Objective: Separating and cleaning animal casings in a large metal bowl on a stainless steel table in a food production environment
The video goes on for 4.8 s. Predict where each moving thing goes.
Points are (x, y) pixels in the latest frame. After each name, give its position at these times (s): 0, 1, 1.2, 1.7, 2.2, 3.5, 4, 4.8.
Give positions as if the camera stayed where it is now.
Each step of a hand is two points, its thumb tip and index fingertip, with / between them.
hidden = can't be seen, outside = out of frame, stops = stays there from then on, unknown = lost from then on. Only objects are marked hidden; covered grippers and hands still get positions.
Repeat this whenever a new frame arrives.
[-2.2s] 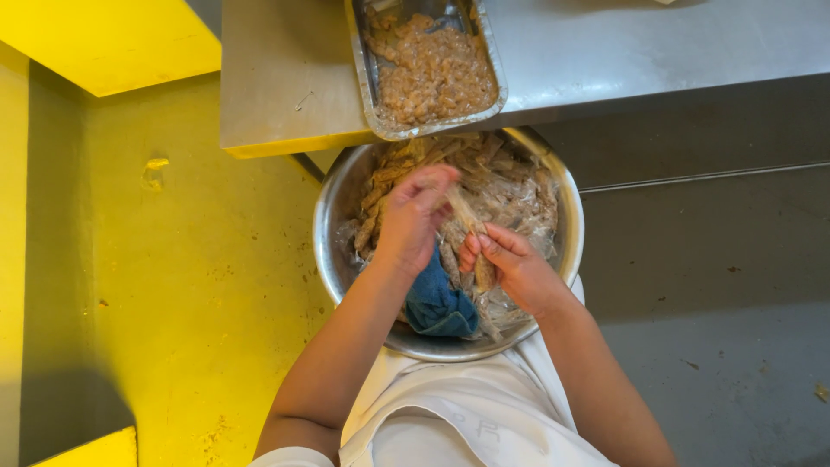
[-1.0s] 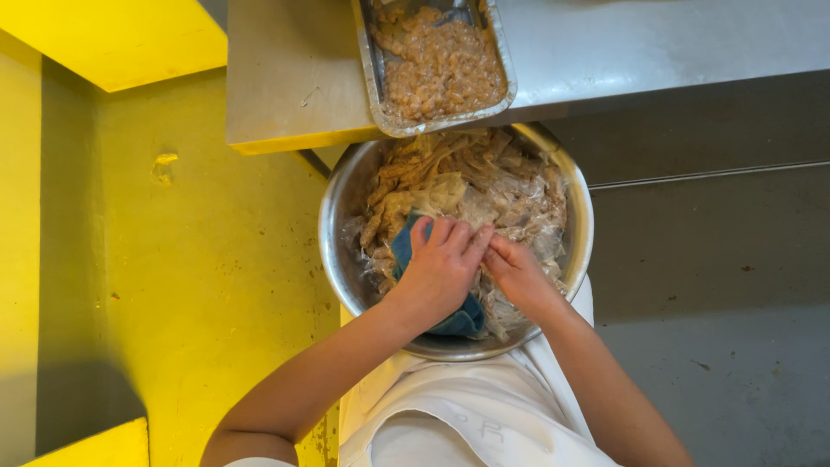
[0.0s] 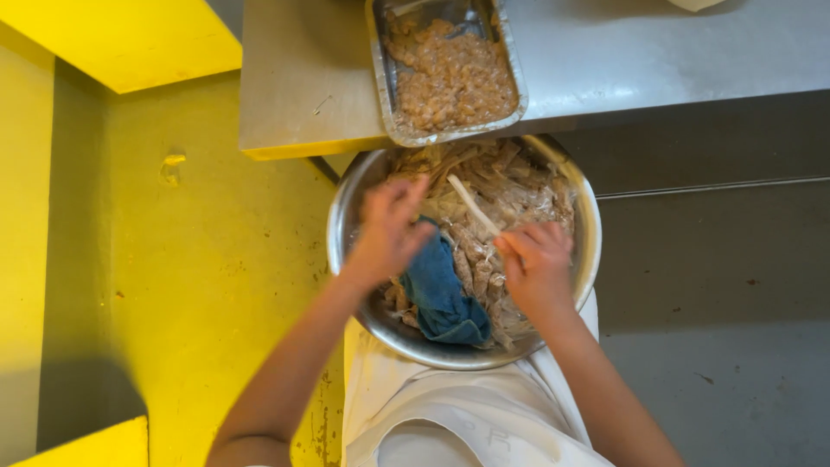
small sausage in translucent casing: (497, 235) (469, 277) (479, 262) (486, 236) (487, 254) (469, 289) (472, 296) (479, 265)
left hand: (432, 223)/(427, 172) (346, 102)/(338, 104) (370, 129)/(360, 122) (452, 201)/(453, 192) (336, 100)/(335, 91) (466, 291)/(467, 284) (449, 252)/(451, 245) (442, 252)/(427, 222)
right hand: (498, 243)/(498, 246) (485, 262)/(482, 258) (499, 250)/(495, 248) (513, 230)/(513, 227) (511, 244)/(512, 247) (471, 294)/(470, 288) (470, 278)/(460, 275) (483, 265)/(474, 265)

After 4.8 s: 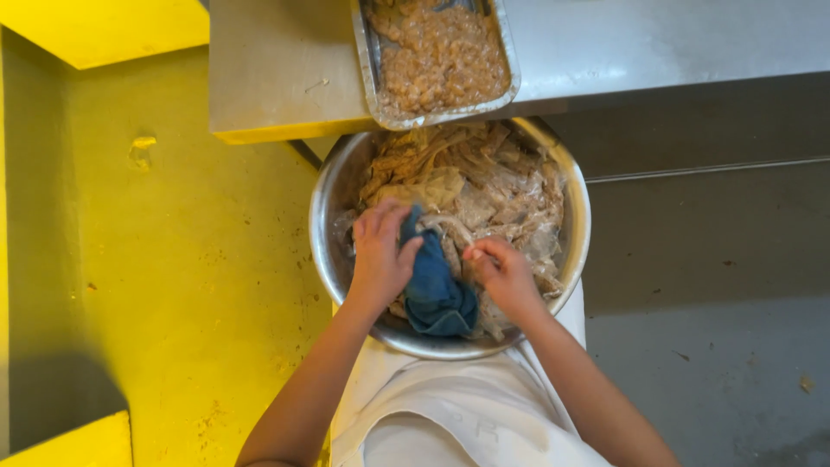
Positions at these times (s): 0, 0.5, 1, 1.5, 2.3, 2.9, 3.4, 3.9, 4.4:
small sausage in translucent casing: hidden hidden (496, 214) (472, 290) (478, 264) (549, 247) (459, 228) (483, 258) (469, 272)
left hand: (432, 242)/(417, 211) (402, 104)/(409, 33) (486, 212)/(485, 201) (474, 208)/(479, 213) (478, 265)/(475, 259) (386, 137)/(413, 82) (468, 249)/(474, 258) (478, 267)/(475, 253) (463, 272)/(463, 266)
right hand: (474, 254)/(464, 255) (480, 134)/(491, 127) (486, 237)/(502, 212) (483, 253)/(477, 259) (480, 259)/(472, 264) (551, 256)/(537, 256) (483, 225)/(477, 227) (487, 262)/(484, 258) (474, 270)/(477, 260)

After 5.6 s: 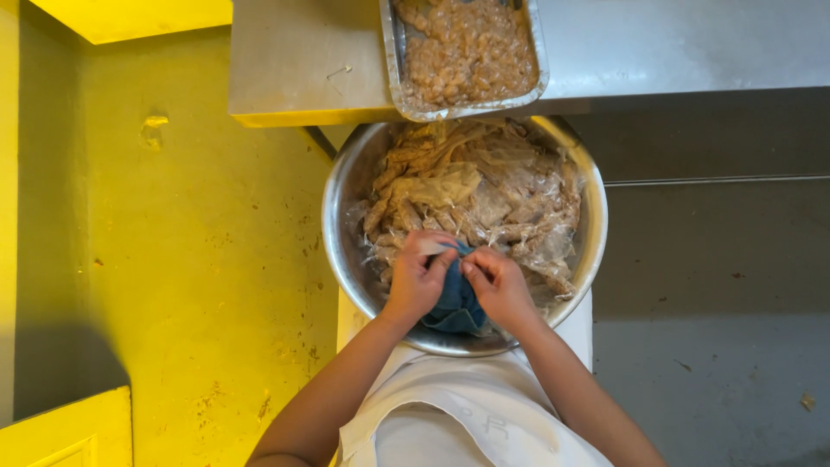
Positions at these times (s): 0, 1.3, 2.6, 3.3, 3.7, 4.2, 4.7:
small sausage in translucent casing: hidden (489, 237) (581, 251) (484, 240) (477, 279) (487, 246) (489, 232)
left hand: (452, 243)/(451, 242) (488, 156)/(500, 178) (464, 165)/(467, 156) (498, 237)/(506, 256) (470, 240)/(475, 266) (350, 124)/(341, 86) (480, 213)/(472, 222)
right hand: (463, 265)/(460, 273) (502, 207)/(492, 204) (585, 259)/(569, 270) (502, 227)/(498, 226) (490, 244)/(487, 245) (516, 232)/(505, 234) (512, 220)/(505, 221)

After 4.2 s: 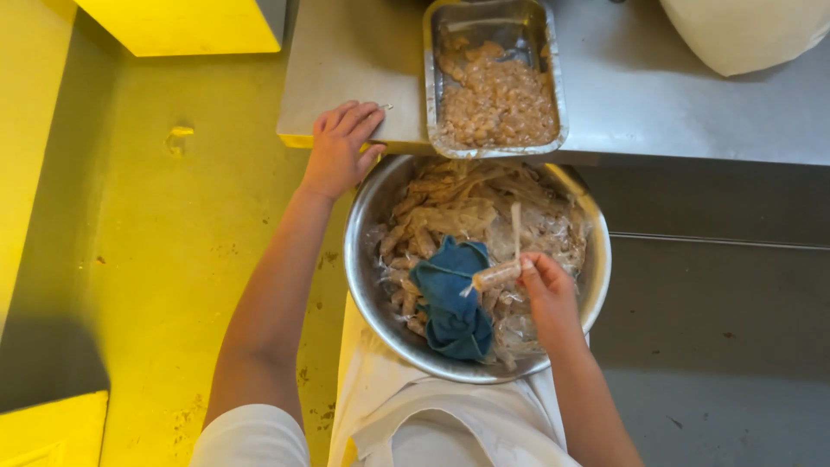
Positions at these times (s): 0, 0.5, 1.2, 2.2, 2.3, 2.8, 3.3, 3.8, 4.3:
small sausage in translucent casing: (498, 275) (503, 261) (513, 280) (501, 289) (499, 297) (488, 302) (503, 308) (500, 287) (510, 260)
blue cloth: (453, 298) (453, 298) (453, 298) (453, 298) (453, 298) (453, 298) (453, 298) (484, 306) (486, 310)
left hand: (383, 152)/(381, 119) (497, 241)/(490, 249) (454, 189)/(458, 185) (495, 297)/(493, 296) (493, 299)/(491, 298) (482, 307)/(482, 302) (486, 257)/(488, 253) (498, 282)/(493, 284) (508, 288)/(515, 235)
right hand: (526, 265)/(515, 265) (524, 252)/(517, 253) (539, 276)/(533, 274) (503, 299)/(500, 293) (502, 302)/(500, 295) (490, 310)/(493, 305) (509, 285)/(495, 284) (497, 294)/(488, 287) (535, 244)/(527, 235)

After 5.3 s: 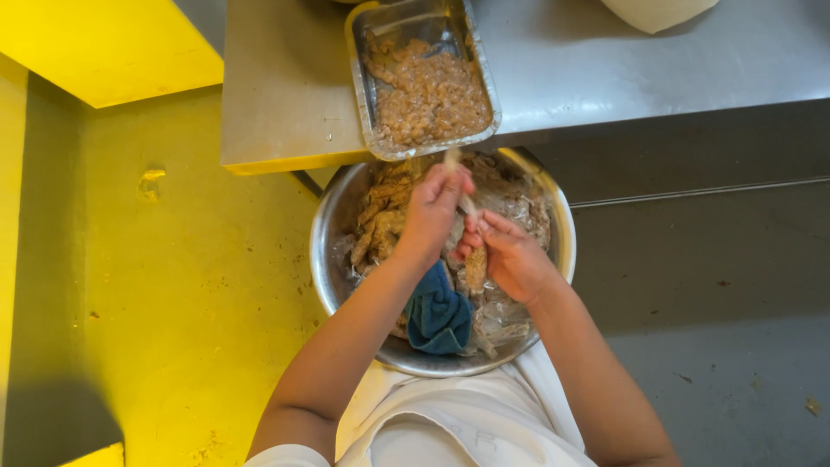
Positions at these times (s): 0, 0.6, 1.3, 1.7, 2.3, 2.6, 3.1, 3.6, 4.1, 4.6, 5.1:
small sausage in translucent casing: (475, 262) (472, 259) (527, 262) (445, 246) (460, 261) (464, 281) (459, 288) (472, 303) (479, 297) (460, 291) (473, 283)
blue cloth: (437, 309) (437, 309) (437, 309) (437, 309) (437, 309) (437, 309) (437, 309) (437, 309) (422, 305) (417, 313) (415, 312)
left hand: (454, 169)/(473, 190) (466, 254)/(470, 240) (386, 161)/(414, 124) (443, 251)/(444, 234) (459, 267)/(456, 254) (459, 285)/(459, 279) (457, 288)/(455, 281) (463, 281)/(462, 275) (427, 256)/(424, 240) (450, 268)/(455, 282) (436, 254)/(439, 243)
right hand: (475, 221)/(468, 223) (467, 247)/(457, 247) (532, 257)/(517, 271) (458, 254)/(459, 252) (467, 266)/(465, 262) (468, 282)/(463, 281) (462, 285)/(469, 275) (472, 282)/(462, 288) (480, 272)/(467, 280) (463, 294)/(458, 301) (482, 284)/(473, 293)

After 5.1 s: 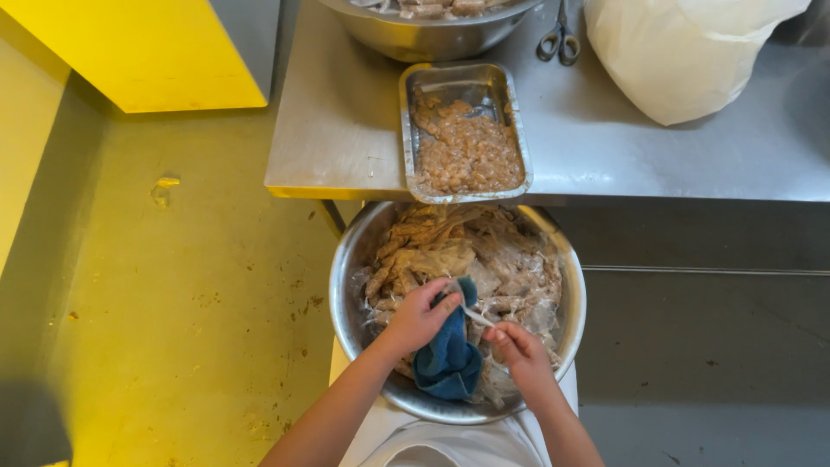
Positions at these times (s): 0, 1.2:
left hand: (460, 295)/(463, 285) (385, 245)/(392, 224)
right hand: (496, 330)/(486, 338) (559, 345)/(556, 334)

